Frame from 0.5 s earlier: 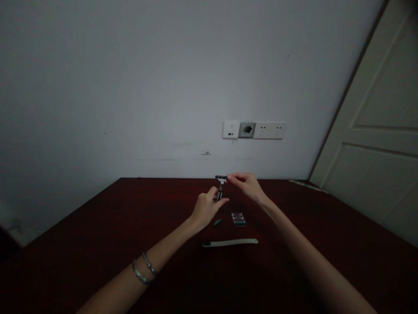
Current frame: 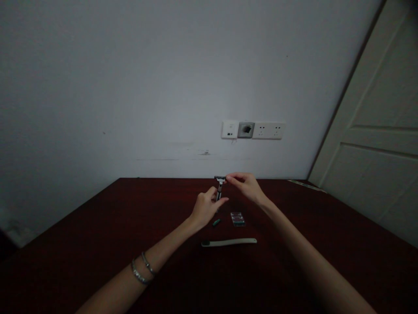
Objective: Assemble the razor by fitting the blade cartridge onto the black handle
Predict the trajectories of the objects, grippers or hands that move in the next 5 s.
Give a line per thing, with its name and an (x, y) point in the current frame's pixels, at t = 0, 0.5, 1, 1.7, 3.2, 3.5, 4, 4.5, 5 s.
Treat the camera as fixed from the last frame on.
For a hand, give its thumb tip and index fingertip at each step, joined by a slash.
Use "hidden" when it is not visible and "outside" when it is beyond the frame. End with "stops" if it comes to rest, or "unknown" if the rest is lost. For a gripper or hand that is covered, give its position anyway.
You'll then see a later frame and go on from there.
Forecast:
black and silver razor handle: (219, 192) (219, 194) (219, 194) (217, 194) (217, 194) (218, 194) (218, 193) (219, 194) (210, 190)
razor blade cartridge: (220, 177) (220, 178) (219, 178) (219, 180) (219, 179) (219, 178) (220, 178) (220, 179) (210, 172)
left hand: (228, 199)/(221, 199) (228, 198)/(222, 203) (227, 197)/(223, 203) (224, 197)/(220, 204) (226, 197)/(221, 203) (227, 197)/(221, 203) (228, 198)/(222, 203) (227, 196)/(222, 205) (218, 184)/(218, 185)

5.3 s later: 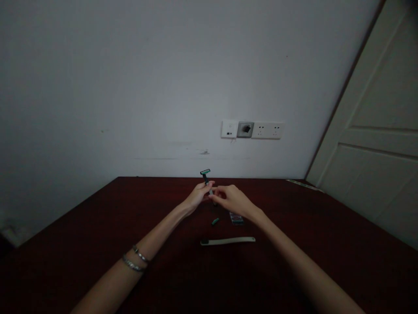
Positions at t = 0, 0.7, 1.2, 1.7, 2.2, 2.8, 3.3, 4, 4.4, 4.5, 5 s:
black and silver razor handle: (210, 188) (230, 186) (268, 213) (259, 224) (257, 225) (266, 231) stops
razor blade cartridge: (205, 172) (227, 166) (258, 193) (249, 207) (244, 208) hidden hidden hidden hidden hidden hidden
razor blade cartridge: (215, 222) (215, 222) (215, 222) (216, 221) (216, 220) (218, 220) (225, 217) (236, 217) (236, 218) (236, 218) (233, 215)
left hand: (213, 182)/(216, 183) (219, 195)/(222, 192) (220, 216)/(223, 216) (216, 222)/(213, 220) (213, 227)/(211, 223) (212, 221)/(213, 220) (220, 217)/(221, 215) (235, 227)/(236, 213) (235, 226)/(236, 212) (235, 226)/(236, 212) (232, 223)/(233, 201)
right hand: (212, 197)/(217, 202) (232, 192)/(235, 197) (265, 216)/(272, 224) (257, 227)/(265, 234) (252, 225)/(263, 232) (240, 213)/(240, 216) (227, 213)/(226, 217) (239, 214)/(237, 216) (240, 214)/(237, 217) (239, 214)/(237, 217) (239, 226)/(233, 208)

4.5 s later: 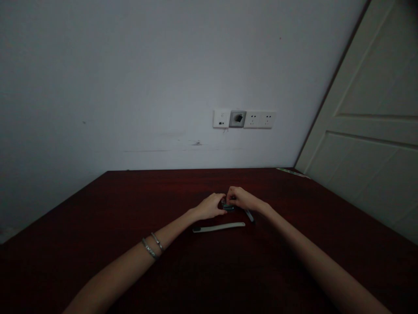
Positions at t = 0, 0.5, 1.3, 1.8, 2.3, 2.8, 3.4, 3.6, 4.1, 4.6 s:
black and silver razor handle: (250, 215) (250, 215) (250, 215) (250, 215) (250, 215) (250, 215) (250, 215) (249, 203) (251, 208) (267, 206)
razor blade cartridge: hidden hidden (237, 194) (237, 194) (237, 194) (237, 194) (237, 194) (237, 195) (237, 194) (251, 188)
clear plastic cartridge case: (228, 206) (225, 201) (282, 196) (284, 199) stops
white toothbrush with dark bristles: (219, 227) (219, 227) (219, 227) (228, 225) (245, 221) (271, 196) (307, 203) (307, 203) (310, 206) (310, 206)
left hand: (227, 213)/(228, 200) (224, 210)/(225, 189) (226, 227)/(227, 221) (221, 224)/(222, 226) (240, 222)/(240, 222) (255, 209)/(254, 206) (246, 219)/(254, 218) (245, 217)/(251, 218) (249, 216)/(247, 216) (266, 215)/(264, 215)
right hand: (231, 202)/(229, 204) (230, 212)/(225, 196) (289, 205)/(277, 194) (290, 205)/(279, 188) (256, 229)/(254, 224) (286, 209)/(281, 209) (315, 212)/(315, 214) (314, 212)/(316, 215) (287, 212)/(285, 211) (273, 220)/(277, 224)

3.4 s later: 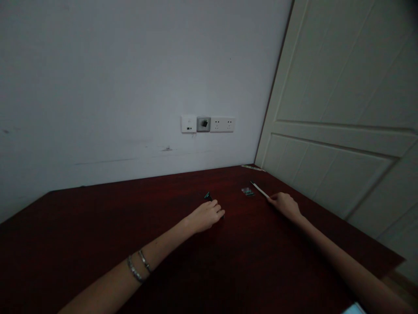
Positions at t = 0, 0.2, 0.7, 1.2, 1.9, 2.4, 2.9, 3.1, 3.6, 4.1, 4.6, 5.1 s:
black and silver razor handle: (210, 199) (211, 200) (215, 204) (227, 200) (273, 189) (269, 192) stops
razor blade cartridge: (207, 194) (207, 195) (208, 194) (218, 187) (262, 179) (259, 182) (258, 181) (259, 181) (261, 183) stops
left hand: (217, 216)/(223, 214) (216, 215)/(221, 215) (219, 213)/(217, 214) (232, 209)/(231, 209) (205, 195)/(206, 193) (191, 197)/(192, 195) (181, 198)/(181, 197) (175, 199)/(176, 199) (167, 201)/(168, 198) (154, 206)/(157, 200) stops
right hand: (269, 199)/(270, 201) (268, 199)/(270, 201) (247, 203)/(247, 203) (238, 212)/(241, 215) (278, 193)/(278, 195) (276, 197)/(276, 198) (276, 196)/(277, 198) (275, 196)/(277, 197) (268, 191)/(270, 191) (219, 193)/(218, 191) stops

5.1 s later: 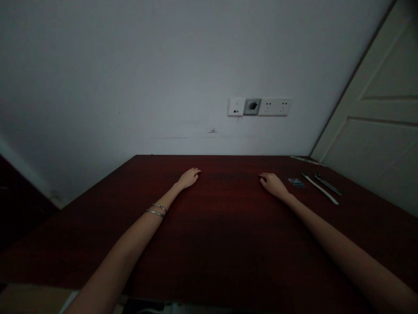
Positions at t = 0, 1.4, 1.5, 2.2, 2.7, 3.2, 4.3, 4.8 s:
white toothbrush with dark bristles: (321, 188) (312, 182) (313, 181) (303, 173) (254, 164) (243, 165) (208, 185) (209, 185)
left hand: (197, 175)/(200, 171) (209, 170)/(213, 169) (213, 170)/(217, 169) (231, 172)/(234, 171) (254, 161)/(255, 167) (247, 164)/(246, 171) (209, 179)/(205, 183) (209, 179)/(206, 180)
right hand: (261, 179)/(259, 175) (312, 185)/(313, 184) (314, 186)/(314, 186) (305, 178)/(305, 180) (260, 171)/(258, 170) (248, 176)/(248, 176) (324, 185)/(329, 190) (319, 183)/(324, 188)

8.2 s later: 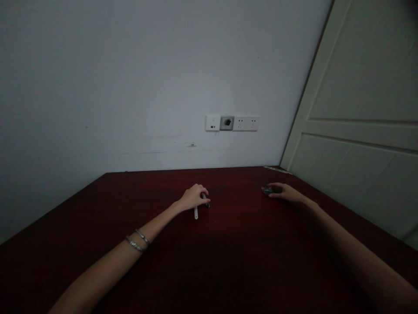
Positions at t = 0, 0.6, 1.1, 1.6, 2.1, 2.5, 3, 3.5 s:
clear plastic cartridge case: (267, 190) (220, 192) (214, 194) stops
left hand: (209, 200)/(207, 196) (208, 209)/(209, 205) (206, 209)/(209, 206) (192, 189)/(193, 188) (180, 192)/(177, 185) stops
right hand: (269, 195)/(265, 186) (223, 197)/(220, 185) (217, 199)/(214, 188) (219, 193)/(217, 186) (237, 189)/(233, 186) stops

